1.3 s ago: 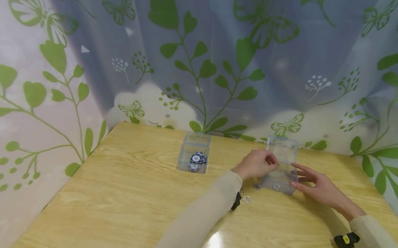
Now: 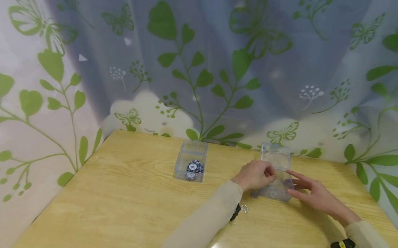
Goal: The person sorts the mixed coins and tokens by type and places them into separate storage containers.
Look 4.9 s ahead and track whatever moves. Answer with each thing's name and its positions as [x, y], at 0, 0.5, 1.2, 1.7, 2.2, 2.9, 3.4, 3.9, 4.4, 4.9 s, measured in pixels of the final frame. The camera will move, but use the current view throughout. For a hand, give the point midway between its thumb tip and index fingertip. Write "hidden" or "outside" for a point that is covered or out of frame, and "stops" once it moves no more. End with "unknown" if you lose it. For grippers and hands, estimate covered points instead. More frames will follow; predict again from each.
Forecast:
left hand: [271, 175] [268, 173] [231, 181] [229, 189] [229, 190] stops

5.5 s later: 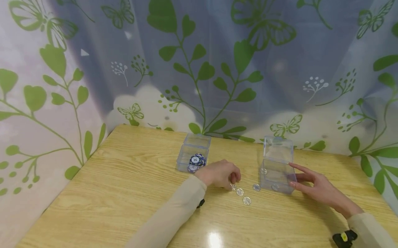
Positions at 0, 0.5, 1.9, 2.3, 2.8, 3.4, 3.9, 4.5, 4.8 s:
silver coin: [233, 187] [234, 187] [237, 187] [235, 184] [239, 182] [256, 172] [273, 170] [278, 170] [278, 171]
left hand: [233, 182] [233, 183] [233, 186] [231, 182] [236, 178] [254, 170] [269, 168] [274, 168] [274, 167]

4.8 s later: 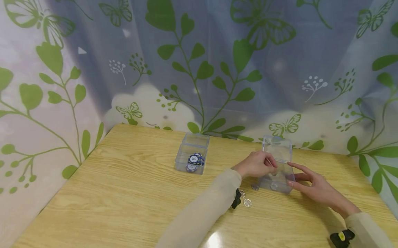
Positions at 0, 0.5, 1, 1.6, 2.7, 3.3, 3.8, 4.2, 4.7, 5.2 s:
silver coin: [276, 170] [280, 185] stops
silver coin: [242, 194] [242, 194] [242, 194] [242, 194] [241, 195] [240, 194] [241, 192] [240, 190] [246, 184] [248, 182]
left hand: [273, 167] [272, 166] [259, 165] [231, 178] [238, 193] [237, 192] [237, 191] [237, 188] [242, 183] [244, 181]

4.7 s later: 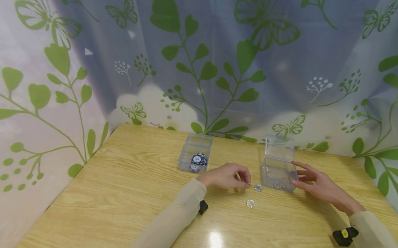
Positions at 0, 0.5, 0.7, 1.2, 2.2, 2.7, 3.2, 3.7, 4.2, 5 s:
silver coin: [249, 185] [251, 183] [256, 181] [266, 173] [273, 168] [277, 170] [276, 172] hidden hidden hidden
left hand: [245, 183] [247, 181] [252, 179] [263, 171] [269, 167] [273, 170] stops

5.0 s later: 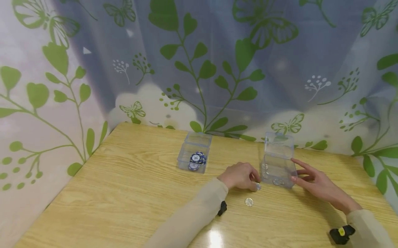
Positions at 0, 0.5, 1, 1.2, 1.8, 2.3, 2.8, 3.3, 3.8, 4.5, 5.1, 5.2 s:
silver coin: [258, 187] [258, 187] [257, 187] [256, 186] [255, 185] [255, 185] [254, 185] [247, 186] [246, 183] stops
left hand: [256, 183] [255, 184] [252, 184] [252, 184] [252, 181] [251, 182] [251, 183] [244, 184] [242, 180] stops

